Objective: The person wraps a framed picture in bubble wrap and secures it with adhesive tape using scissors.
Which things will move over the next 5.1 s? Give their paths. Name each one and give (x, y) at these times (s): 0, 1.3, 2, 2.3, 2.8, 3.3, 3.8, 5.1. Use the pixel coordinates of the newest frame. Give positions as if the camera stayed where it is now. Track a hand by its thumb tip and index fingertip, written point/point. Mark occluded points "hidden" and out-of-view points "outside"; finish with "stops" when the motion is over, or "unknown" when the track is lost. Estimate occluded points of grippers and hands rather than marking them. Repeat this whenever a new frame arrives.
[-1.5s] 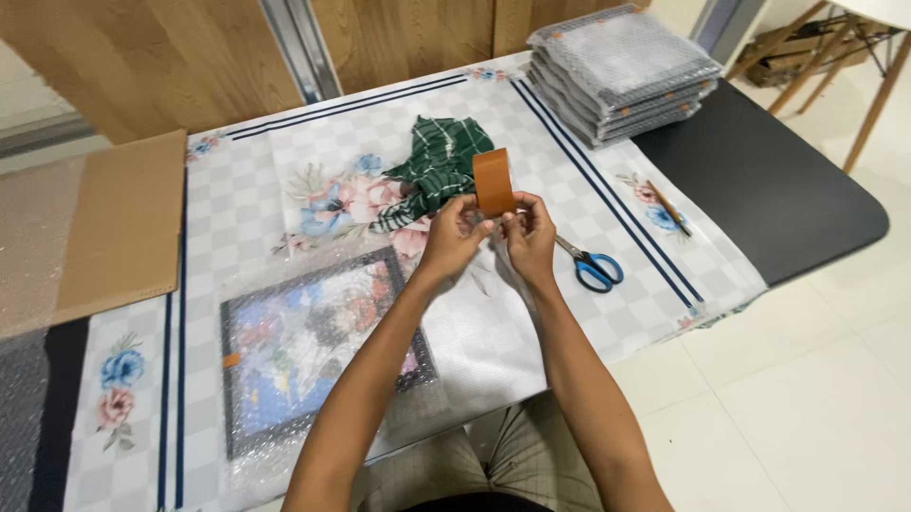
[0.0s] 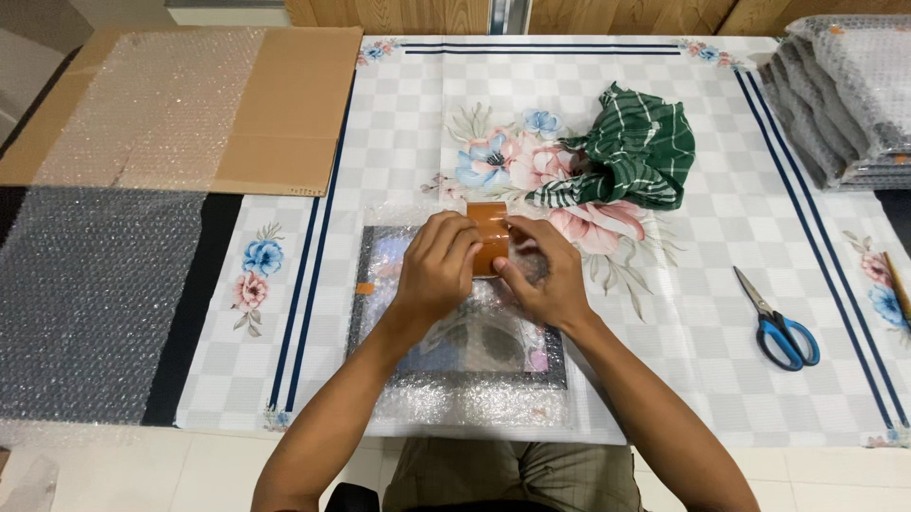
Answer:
brown tape roll: (488, 238) (730, 319) (760, 329) (763, 341) (758, 348) stops
blue-handled scissors: (773, 323) (773, 323) (767, 323) (840, 328) (758, 314) (758, 308) (824, 362) (793, 336)
left hand: (480, 240)/(478, 241) (742, 282)/(744, 250) (753, 282)/(750, 285) (751, 294)/(748, 291) (756, 306)/(748, 303) (759, 306)/(748, 302) (735, 330)/(749, 308) (732, 338)/(746, 308)
right hand: (495, 261)/(509, 209) (743, 284)/(745, 280) (786, 348)/(801, 343) (844, 358)/(863, 342) (737, 336)/(755, 314) (750, 327)/(762, 310) (837, 398)/(848, 355) (816, 374)/(826, 333)

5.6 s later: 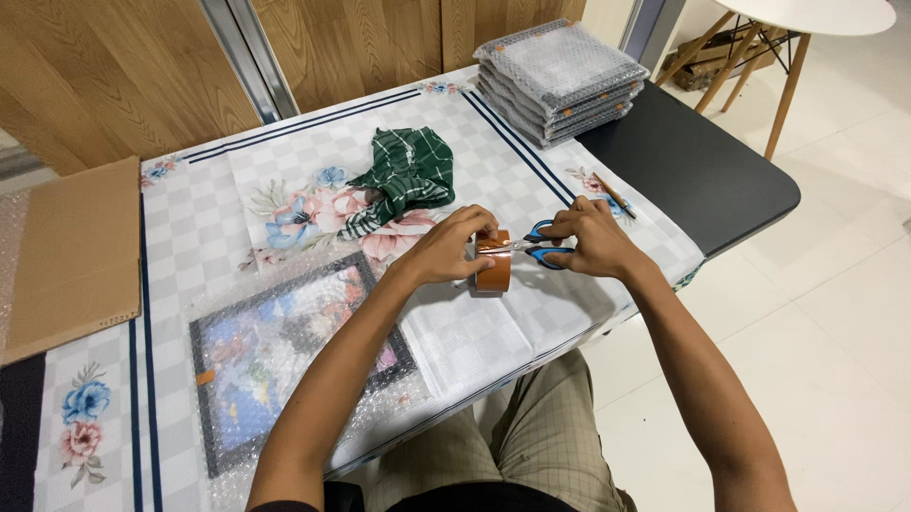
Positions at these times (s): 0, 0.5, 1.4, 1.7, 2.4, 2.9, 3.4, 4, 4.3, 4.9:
brown tape roll: (492, 263) (483, 253) hidden hidden (442, 251) stops
blue-handled scissors: (530, 245) (550, 239) (418, 239) (387, 249) (343, 285) (334, 292) (334, 290) (362, 275) (353, 279) (352, 281)
small piece of brown tape: hidden (463, 206) (305, 253) (265, 262) (270, 272) (283, 276) (284, 277) (283, 285) (288, 283) (298, 288)
small piece of brown tape: hidden (476, 197) (318, 242) (278, 250) (291, 259) (303, 265) (306, 265) (322, 255) (317, 271) (309, 271)
left hand: (492, 264)/(492, 239) (480, 249)/(470, 202) (301, 258)/(302, 249) (263, 267)/(259, 258) (272, 277)/(243, 256) (283, 284)/(273, 264) (286, 284)/(280, 268) (274, 297)/(269, 261) (281, 300)/(280, 266) (291, 305)/(285, 261)
right hand: (545, 262)/(537, 236) (540, 266)/(539, 248) (428, 260)/(432, 232) (391, 255)/(394, 236) (342, 303)/(347, 301) (333, 310)/(340, 308) (337, 311)/(341, 309) (372, 286)/(370, 270) (372, 291)/(367, 270) (312, 289)/(298, 274)

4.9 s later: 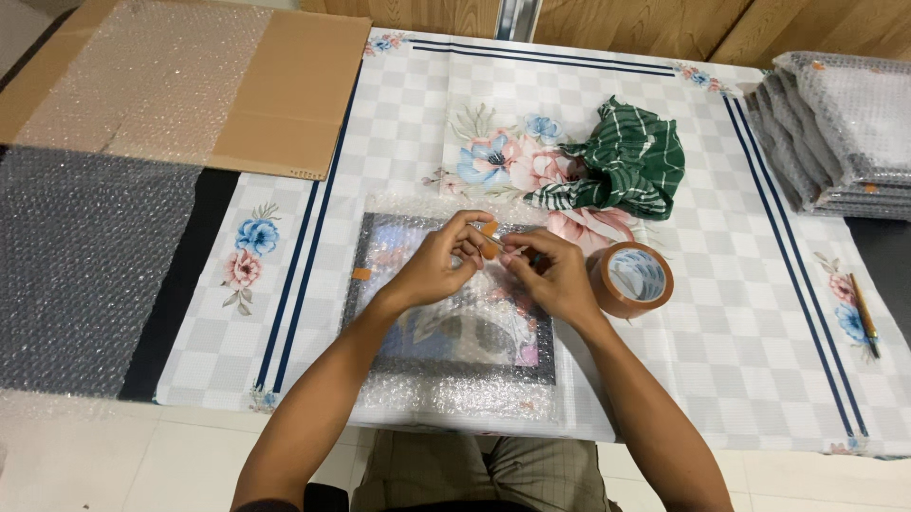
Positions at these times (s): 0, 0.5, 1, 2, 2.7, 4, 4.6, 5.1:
small piece of brown tape: (490, 250) hidden hidden (352, 340) (348, 341) hidden (352, 340) (352, 340)
left hand: (473, 262)/(490, 217) (449, 237)/(455, 196) (357, 312)/(348, 315) (350, 359)/(346, 366) (346, 359)/(342, 357) (399, 322)/(387, 307) (493, 260)/(490, 243) (481, 255)/(475, 232)
right hand: (503, 260)/(498, 238) (532, 235)/(529, 233) (448, 283)/(447, 279) (354, 340)/(351, 341) (351, 347)/(350, 343) (500, 236)/(483, 223) (503, 229)/(500, 223) (505, 259)/(511, 246)

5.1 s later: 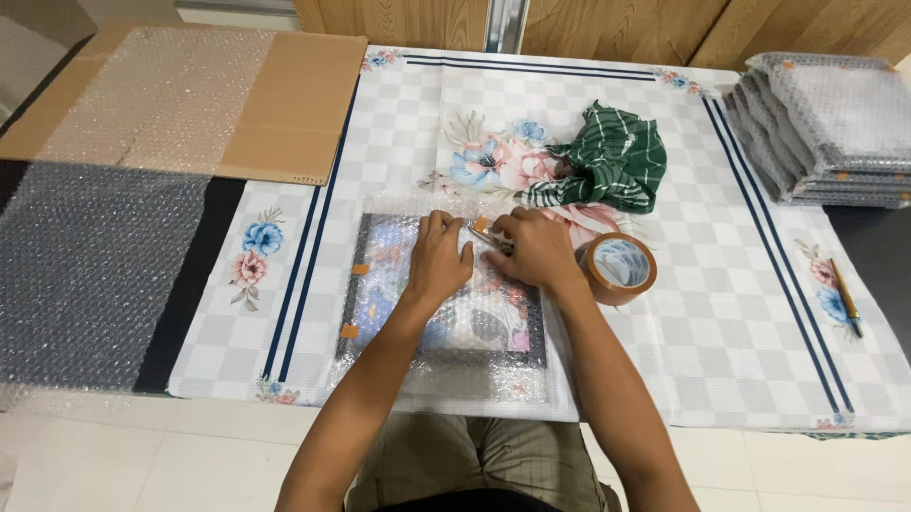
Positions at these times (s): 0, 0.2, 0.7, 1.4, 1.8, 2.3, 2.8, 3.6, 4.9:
blue-handled scissors: (501, 246) (498, 244) (515, 225) hidden hidden hidden (521, 246) stops
left hand: (469, 247)/(462, 226) (468, 248)/(462, 226) (472, 237)/(469, 223) (474, 233)/(475, 217) (464, 238)/(473, 218) (462, 238)/(471, 225) (459, 224)/(464, 212) (475, 202)/(473, 198) (472, 202)/(478, 199)
right hand: (490, 249)/(496, 237) (502, 246)/(503, 240) (514, 228)/(521, 224) (495, 227)/(490, 224) (489, 235)/(485, 224) (482, 230)/(484, 225) (487, 224)/(481, 217) (487, 211)/(482, 206) (484, 209)/(492, 213)

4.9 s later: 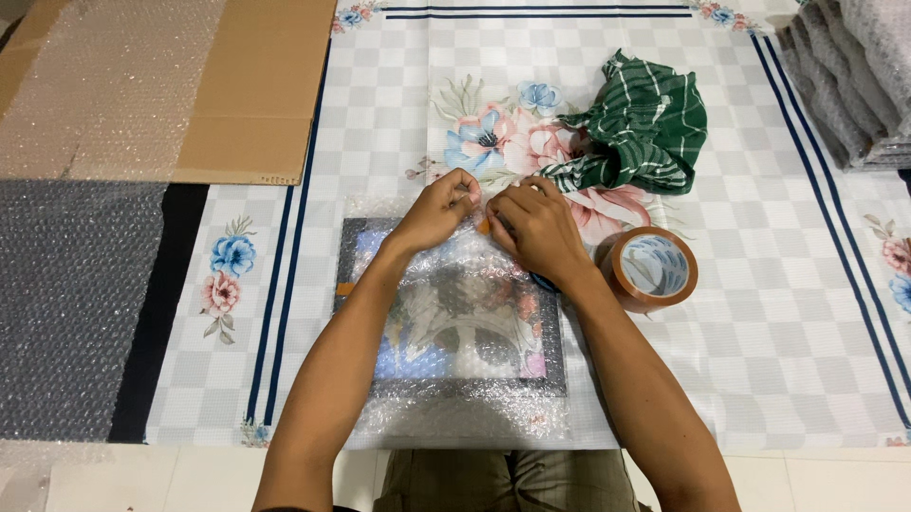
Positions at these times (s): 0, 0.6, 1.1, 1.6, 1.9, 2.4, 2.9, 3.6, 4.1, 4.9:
small piece of brown tape: (484, 226) (486, 224) (485, 227) (505, 209) (518, 198) (502, 214) (353, 231) (339, 237) (333, 242) (328, 243)
left hand: (472, 199)/(479, 196) (472, 197)/(479, 192) (477, 198)/(480, 195) (464, 191)/(465, 188) (469, 172)/(469, 162) (446, 236)/(450, 226) (338, 258)/(319, 256) (341, 268)/(326, 259) (342, 268)/(325, 244) (338, 266)/(327, 243)
right hand: (486, 212)/(496, 216) (496, 216)/(502, 210) (491, 218)/(490, 217) (514, 219)/(499, 217) (527, 205)/(524, 196) (510, 209)/(511, 196) (369, 227)/(365, 217) (352, 234)/(350, 220) (353, 236)/(352, 226) (368, 248)/(360, 251)

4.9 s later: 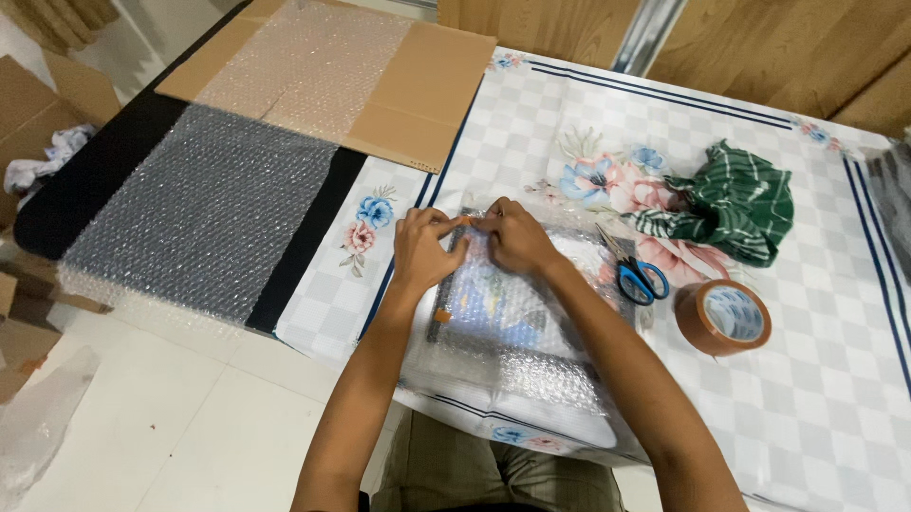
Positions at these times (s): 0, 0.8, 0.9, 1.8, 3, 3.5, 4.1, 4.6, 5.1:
blue-handled scissors: (631, 270) (646, 277) (654, 279) (720, 315) stops
bubble-wrapped framed picture: (527, 302) (527, 302) (527, 302) (534, 277) (576, 240) (595, 230) (593, 227) (616, 193) (538, 285)
small piece of brown tape: hidden (440, 318) (440, 318) (444, 307) (464, 270) (482, 275) (480, 267) hidden hidden
small piece of brown tape: (465, 220) (474, 223) (474, 223) (478, 204) (511, 142) (514, 133) (497, 125) hidden hidden
left hand: (466, 242)/(463, 221) (598, 287)/(585, 242) (601, 292)/(586, 246) (469, 249)/(456, 240) (495, 202)/(483, 171) (507, 203)/(485, 166) (492, 196)/(478, 149) (499, 189)/(488, 153) (474, 205)/(469, 184)
right hand: (492, 235)/(482, 237) (632, 278)/(654, 268) (638, 280)/(660, 272) (627, 299)/(629, 290) (694, 274)/(699, 261) (722, 260)/(718, 253) (702, 275)/(717, 261) (743, 256)/(757, 254) (624, 343)/(625, 350)

